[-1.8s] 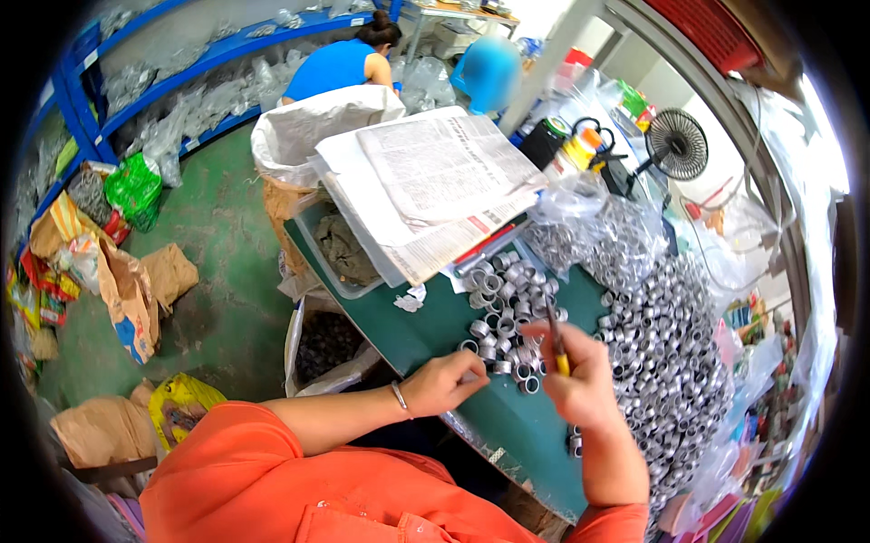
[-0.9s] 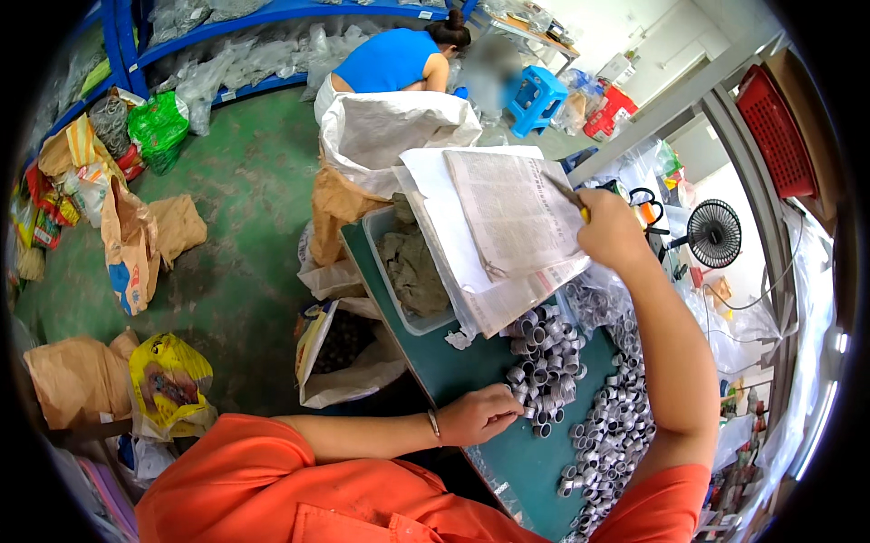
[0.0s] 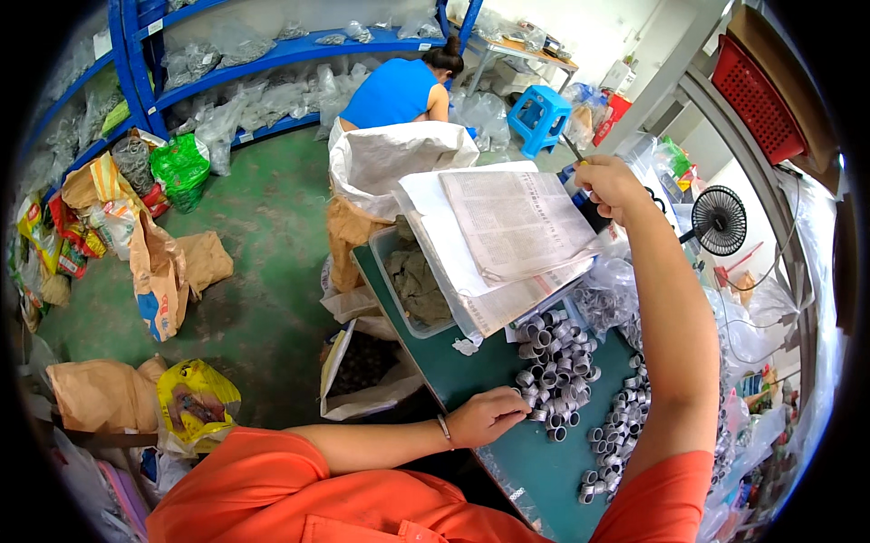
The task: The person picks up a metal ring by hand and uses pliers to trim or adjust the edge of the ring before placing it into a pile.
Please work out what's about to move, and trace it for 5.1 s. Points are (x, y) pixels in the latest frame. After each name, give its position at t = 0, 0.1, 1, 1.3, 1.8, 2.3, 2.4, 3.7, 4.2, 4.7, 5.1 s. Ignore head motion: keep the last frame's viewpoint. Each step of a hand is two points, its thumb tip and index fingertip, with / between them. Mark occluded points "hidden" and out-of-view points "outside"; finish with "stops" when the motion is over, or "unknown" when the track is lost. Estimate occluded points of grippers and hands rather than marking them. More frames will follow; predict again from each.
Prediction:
yellow-handled pliers: (583, 164) (583, 160) (623, 209) (556, 376) (550, 410) (547, 410) (538, 418) (570, 164) (611, 276) (584, 440) (572, 431)
threaded metal ring: hidden hidden (515, 400) (491, 375) (508, 404) (514, 403) (504, 413) (564, 397) (561, 384) (554, 407) (523, 409)
left hand: (522, 415)/(528, 408) (522, 416)/(527, 409) (518, 413)/(527, 391) (501, 396)/(495, 358) (513, 426)/(510, 386) (522, 422)/(523, 392) (526, 429)/(523, 418) (576, 398)/(566, 391) (576, 395)/(563, 388) (570, 422)/(560, 412) (548, 422)/(531, 423)
right hand: (576, 178)/(575, 178) (579, 177)/(575, 173) (613, 232)/(616, 236) (564, 394)/(562, 366) (571, 413)/(568, 382) (562, 423)/(564, 386) (557, 429)/(559, 393) (580, 172)/(580, 169) (617, 291)/(609, 267) (580, 452)/(589, 418) (585, 444)/(590, 414)

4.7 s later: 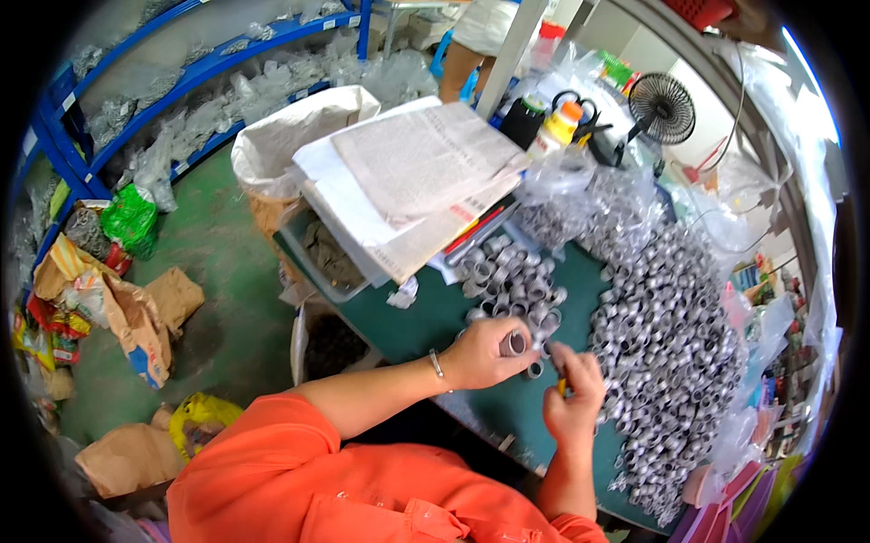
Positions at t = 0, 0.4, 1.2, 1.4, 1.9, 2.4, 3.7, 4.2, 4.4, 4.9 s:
yellow-handled pliers: (560, 373) (535, 367) (513, 363) (512, 373) (579, 381) (594, 423) (520, 392) (512, 406) (523, 424) (526, 423)
threaded metal ring: (514, 343) (469, 354) (482, 359) (481, 370) hidden hidden (486, 386) (493, 400) (499, 406) (503, 407)
left hand: (536, 357)/(523, 348) (502, 364)/(484, 367) (508, 378)/(503, 373) (505, 393)/(490, 389) (490, 92)/(471, 92) (485, 97)/(476, 97) (507, 409)/(492, 407) (517, 414)/(500, 420) (527, 417)/(498, 422) (525, 423)/(501, 416)
right hand: (561, 387)/(558, 348) (557, 379)/(547, 345) (536, 377)/(525, 341) (529, 390)/(519, 353) (573, 408)/(568, 365) (580, 444)/(586, 407) (541, 404)/(539, 373) (534, 424)/(526, 393) (528, 433)/(521, 403) (531, 437)/(533, 404)

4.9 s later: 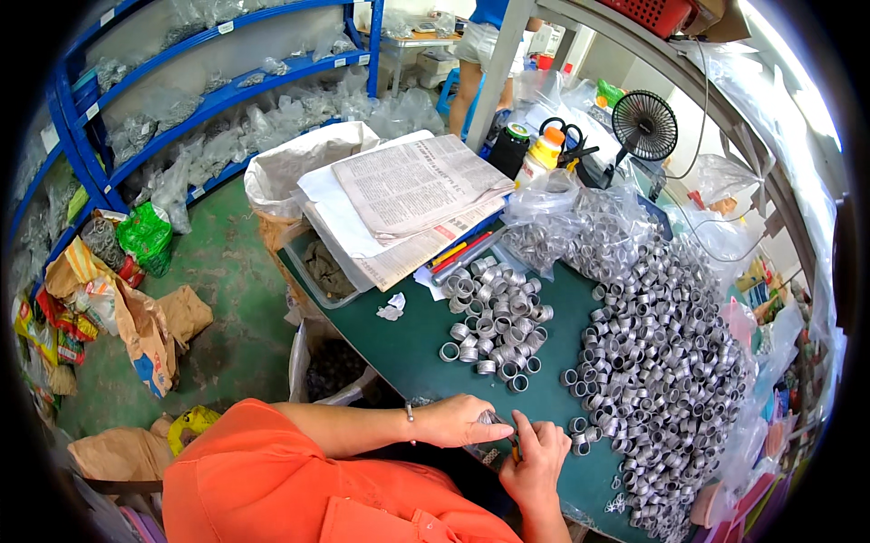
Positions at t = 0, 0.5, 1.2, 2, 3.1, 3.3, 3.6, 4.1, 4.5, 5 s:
yellow-handled pliers: (511, 436) (499, 436) (499, 448) (496, 440) (498, 430) (493, 425) (480, 436) (525, 437) (515, 454) (500, 451)
threaded metal ring: (487, 418) (475, 418) (482, 433) (479, 421) hidden hidden hidden (465, 400) (468, 437) (461, 436)
left hand: (507, 433)/(486, 429) (499, 429)/(474, 432) (500, 451)/(481, 435) (497, 436)/(478, 433) (201, 247)/(201, 262) (88, 199)/(91, 211) (128, 211)/(130, 223) (483, 410)/(481, 404) (488, 454)/(481, 440) (474, 449)/(468, 435)
right hand: (517, 451)/(517, 416) (506, 451)/(502, 420) (498, 468)/(485, 435) (507, 455)/(499, 424) (486, 452)/(475, 417) (485, 449)/(471, 415) (474, 462)/(460, 425) (513, 451)/(512, 422) (519, 467)/(518, 437) (514, 463)/(512, 436)

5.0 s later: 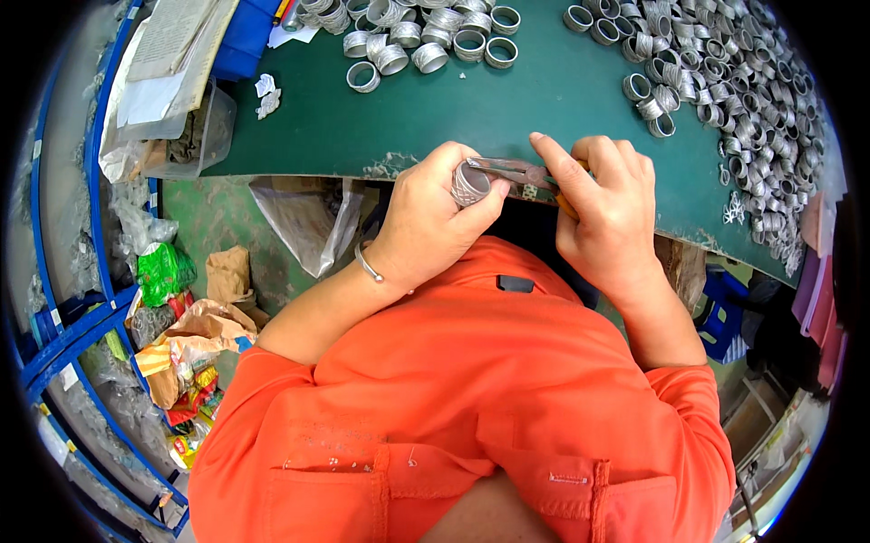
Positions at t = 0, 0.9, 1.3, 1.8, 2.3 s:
yellow-handled pliers: (537, 178) (526, 149) (572, 138) (601, 55) (623, 71)
threaded metal ring: (470, 182) (491, 149) (488, 144) (475, 140) (649, 169)
left hand: (501, 191)/(481, 174) (505, 159)/(479, 135) (511, 151)/(491, 132) (497, 159)/(493, 109) (487, 151)/(491, 68)
right hand: (572, 186)/(541, 144) (558, 172)/(531, 128) (567, 158)/(546, 119) (618, 75)/(613, 44) (652, 183)/(664, 162)

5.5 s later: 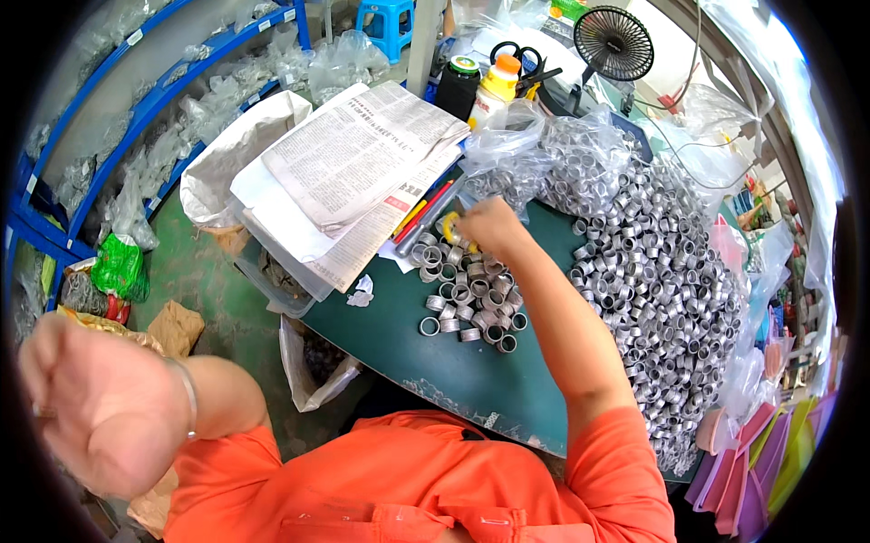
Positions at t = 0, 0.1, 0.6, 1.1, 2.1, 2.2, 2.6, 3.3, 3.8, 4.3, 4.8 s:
yellow-handled pliers: (457, 228) (433, 207) (431, 215) stops
threaded metal ring: hidden hidden hidden hidden hidden hidden (657, 304) (612, 493) hidden hidden hidden
right hand: (461, 226)/(469, 234) (446, 207)/(449, 212) (638, 369)/(637, 359) (556, 385)/(576, 370) (651, 312)/(659, 310) (659, 304)/(663, 300) (653, 308)/(658, 309) (608, 489)/(616, 489) (495, 501)/(496, 502) (602, 417)/(604, 417) (634, 412)/(638, 404)

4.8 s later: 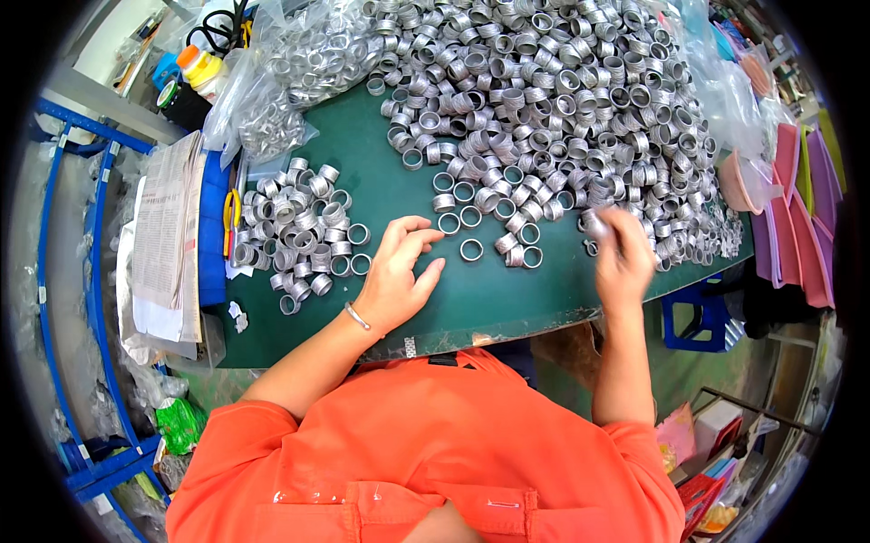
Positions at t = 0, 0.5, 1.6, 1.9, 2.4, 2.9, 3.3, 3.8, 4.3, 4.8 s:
small handful of metal rings: hidden hidden hidden (566, 166) (581, 89) (623, 184) hidden hidden hidden hidden
threaded metal ring: (531, 257) (531, 257) (531, 257) (531, 257) (531, 257) (531, 257) (531, 257) (531, 257) (535, 272) (500, 301)
left hand: (439, 263)/(440, 235) (453, 255)/(456, 229) (503, 246)/(485, 182) (503, 245)/(486, 183) unknown
right hand: (606, 230)/(602, 217) (618, 341)/(614, 337) (563, 135)/(566, 128) (563, 169)/(573, 160) (582, 96)/(582, 85) (633, 157)/(625, 154) (604, 351)/(604, 348) (604, 311)/(604, 306) (526, 285)/(544, 277) (521, 299)/(529, 279)

